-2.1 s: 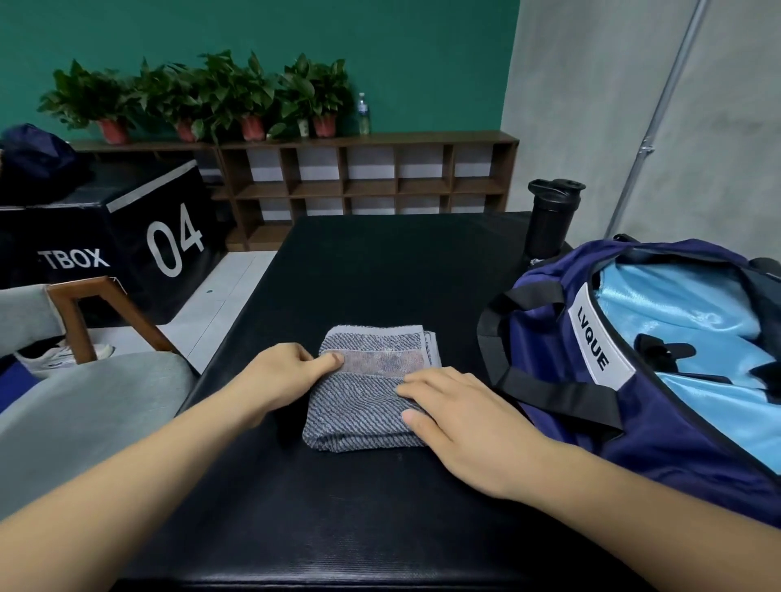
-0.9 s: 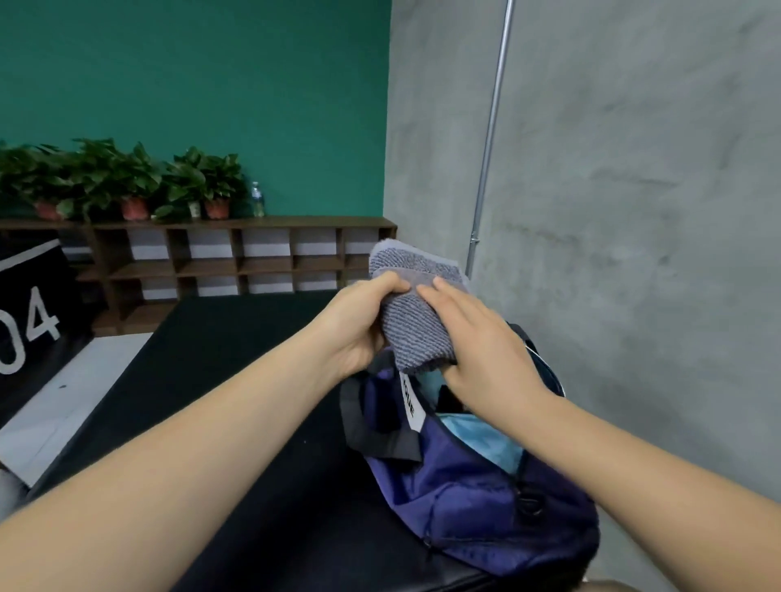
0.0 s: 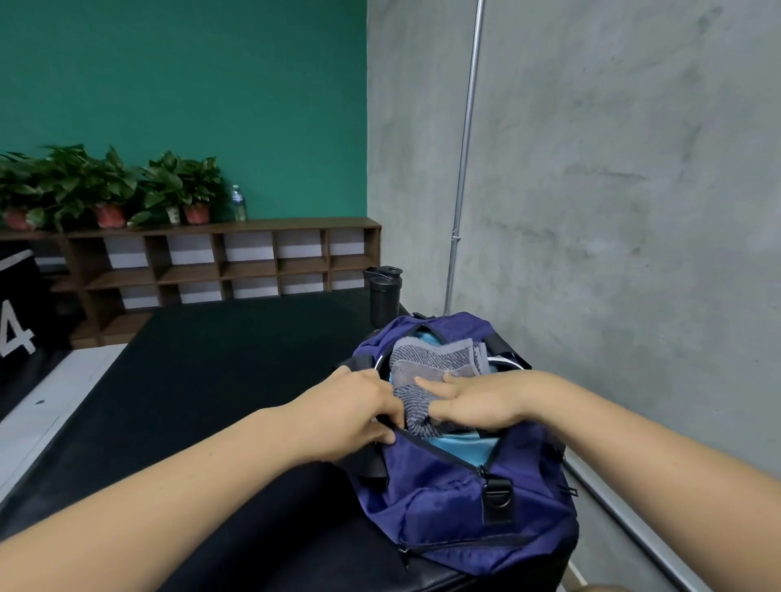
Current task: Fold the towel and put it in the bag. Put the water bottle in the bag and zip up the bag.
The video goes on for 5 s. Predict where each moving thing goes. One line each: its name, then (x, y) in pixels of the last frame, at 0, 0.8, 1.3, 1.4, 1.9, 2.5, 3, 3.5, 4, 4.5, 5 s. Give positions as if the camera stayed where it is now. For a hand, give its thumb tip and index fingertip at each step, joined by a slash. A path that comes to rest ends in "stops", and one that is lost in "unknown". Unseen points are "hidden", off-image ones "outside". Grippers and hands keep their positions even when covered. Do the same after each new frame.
gray striped towel: (436, 376) (229, 357) stops
navy blue duffel bag: (461, 454) (344, 442) (263, 426) (250, 423) (251, 445) (259, 435) (267, 431) (261, 435) (259, 445) (217, 459) (196, 468)
black water bottle: (384, 295) (384, 295) (384, 295) (384, 295) (384, 295) (380, 297) (384, 299) (377, 306) (387, 357) (345, 403) (353, 417)
left hand: (397, 433)/(403, 422) (225, 346)/(231, 341) (116, 292)/(132, 297) (113, 290)/(134, 294) (233, 350)/(206, 357) (229, 395)/(212, 409) (233, 395)/(219, 408) (232, 394)/(221, 407) (233, 392)/(220, 405) (207, 395)/(185, 403) (227, 374)/(235, 361)
right hand: (429, 415)/(413, 379) (398, 392)/(424, 380) (311, 341)/(311, 334) (277, 331)/(277, 323) (272, 325)/(274, 316) (371, 321)/(394, 313) (369, 315)/(395, 303) (365, 320)/(385, 308) (384, 399)/(386, 363) (340, 460)/(357, 400) (356, 445)/(357, 395)

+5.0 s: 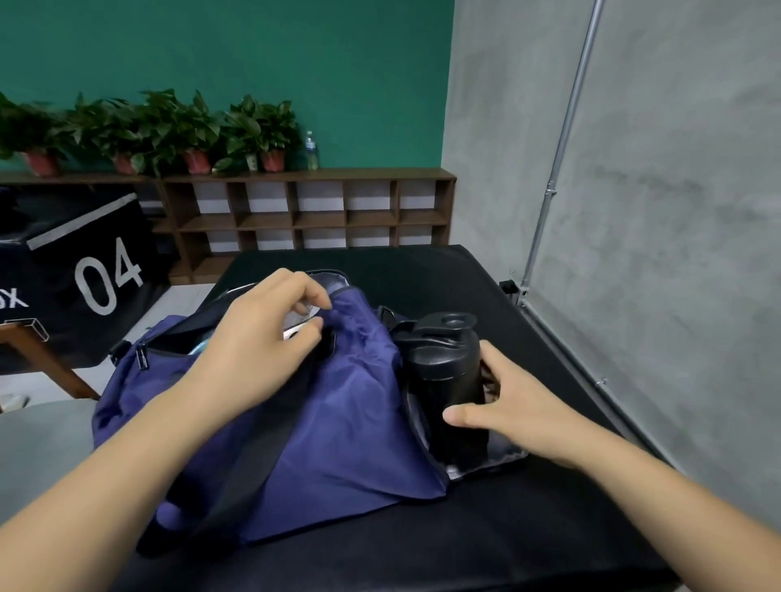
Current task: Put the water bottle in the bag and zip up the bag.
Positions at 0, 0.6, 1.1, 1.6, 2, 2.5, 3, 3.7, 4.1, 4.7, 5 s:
navy blue duffel bag: (281, 415) (287, 405) (296, 407) (297, 405) (302, 411) (302, 418) (287, 424) (297, 428) (291, 433) (278, 415) (278, 415)
black water bottle: (447, 388) (512, 368) (536, 376) (514, 354) (521, 369) (519, 397) (527, 414) (515, 415) (506, 423) hidden hidden
left hand: (314, 327)/(324, 314) (412, 344)/(396, 347) (415, 328)/(395, 339) (426, 276)/(406, 294) (440, 289)/(421, 308) (453, 294)/(438, 313) (428, 310)/(399, 316) (478, 326)/(458, 325) (464, 319)/(427, 334) (227, 280)/(222, 299) (113, 287)/(117, 302)
right hand: (447, 419)/(449, 363) (446, 386)/(484, 340) (460, 394)/(477, 355) (420, 379)/(427, 343) (423, 378)/(420, 340) (410, 389)/(413, 373) (409, 399)/(412, 358) (407, 389)/(412, 355) (419, 397)/(424, 375) (393, 277)/(389, 284) (275, 276)/(274, 288)

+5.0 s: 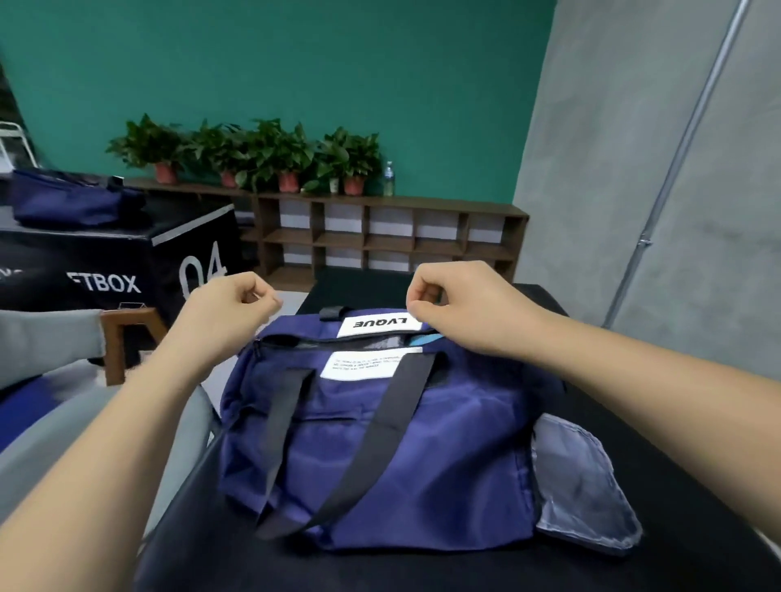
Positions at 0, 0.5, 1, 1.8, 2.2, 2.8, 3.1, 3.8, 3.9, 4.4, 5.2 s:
navy blue duffel bag: (390, 430) (397, 433) (388, 426) (395, 430) (388, 426) (395, 427) (399, 412) (404, 432) (407, 429) (409, 437) (402, 429)
left hand: (276, 296)/(277, 309) (254, 341)/(239, 358) (246, 334)/(237, 350) (235, 335)/(224, 356) (233, 343)/(222, 363) (235, 345)/(225, 367) (234, 346)/(221, 369) (245, 350)/(220, 378) (247, 356)/(225, 384) (243, 382)/(227, 402) (224, 363)/(197, 378)
right hand: (418, 304)/(417, 314) (260, 338)/(284, 338) (250, 347)/(268, 361) (393, 327)/(401, 337) (508, 323)/(518, 330) (404, 347)/(419, 341) (315, 541)/(335, 487) (349, 271)/(372, 283) (378, 266)/(396, 275) (303, 338)/(318, 345) (275, 396)/(292, 418)

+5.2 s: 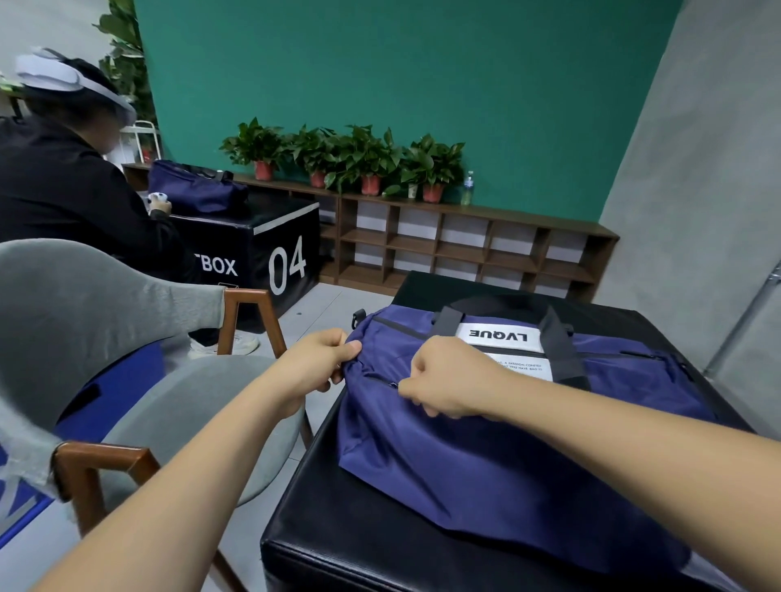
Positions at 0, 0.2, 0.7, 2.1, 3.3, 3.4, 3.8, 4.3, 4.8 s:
navy blue duffel bag: (519, 437) (519, 434) (524, 431) (511, 432) (556, 425) (563, 422) (607, 422) (647, 431) (639, 444)
left hand: (357, 346)/(338, 356) (355, 344)/(334, 354) (358, 346)/(338, 357) (367, 345)/(348, 365) (476, 432)/(486, 407) (467, 415)/(483, 395) (467, 377)/(479, 363) (515, 398)/(525, 376) outside
right hand: (415, 383)/(429, 407) (461, 392)/(470, 410) (433, 413)/(469, 419) (559, 356)/(581, 368) (623, 365)/(627, 385) (634, 369)/(640, 391) (688, 381)/(666, 408) (742, 451)/(725, 455) (731, 535)/(726, 543)

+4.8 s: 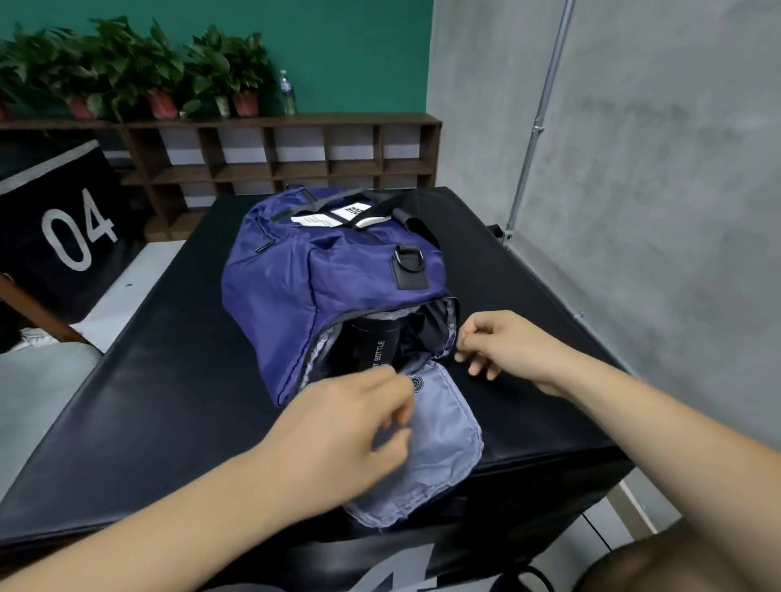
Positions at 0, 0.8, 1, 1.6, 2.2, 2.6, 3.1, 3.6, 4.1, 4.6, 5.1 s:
navy blue duffel bag: (339, 293) (343, 285) (341, 287) (336, 294) (331, 288) (324, 293) (335, 284) (341, 293) (345, 302) (332, 306) (329, 310)
left hand: (409, 435)/(397, 423) (392, 370)/(394, 369) (379, 310)/(385, 308) (359, 277)/(361, 279) (348, 273)/(347, 264) (389, 300)/(369, 255) (403, 332)/(409, 322) (431, 323)/(424, 322) (377, 262)/(364, 270) (254, 323)/(217, 346) (260, 418)/(238, 441)
right hand: (465, 343)/(461, 351) (444, 381)/(450, 377) (431, 375)/(444, 378) (416, 354)/(420, 375) (438, 304)/(446, 324) (415, 317)/(419, 342) (441, 325)/(435, 352) (414, 347)/(439, 346) (426, 348)/(452, 352) (437, 358)/(457, 358) (432, 363)/(454, 366)

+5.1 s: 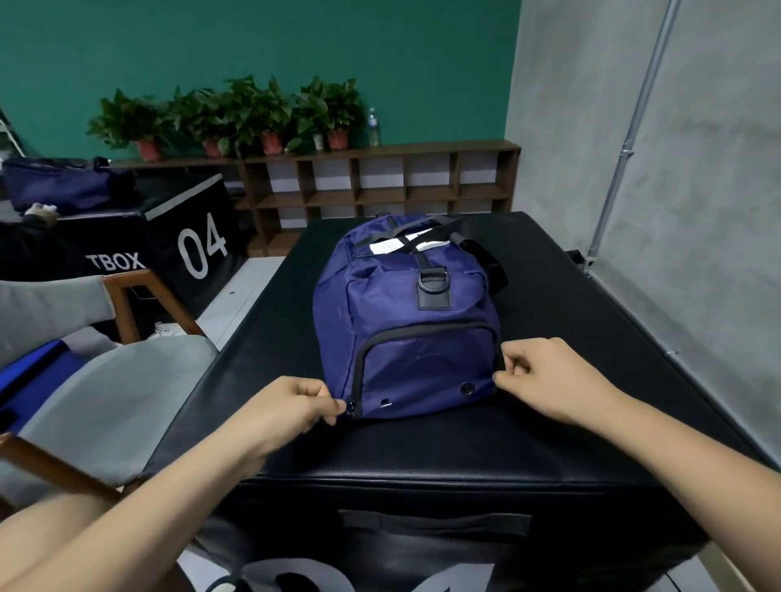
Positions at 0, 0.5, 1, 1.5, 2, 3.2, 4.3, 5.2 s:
navy blue duffel bag: (409, 320) (409, 318) (402, 310) (393, 315) (401, 314) (391, 301) (386, 291) (388, 295)
left hand: (345, 408)/(328, 423) (347, 418)/(323, 408) (364, 358)/(342, 353) (292, 330)/(280, 327) (343, 339)/(320, 359) (292, 296)/(278, 306) (307, 307)/(304, 313) (309, 311)/(300, 322)
right hand: (501, 378)/(523, 382) (483, 346)/(508, 324) (472, 344)/(496, 347) (419, 362)/(413, 356) (521, 283)/(534, 282) (516, 285)/(529, 297) (429, 310)/(442, 329) (442, 223)/(437, 236)

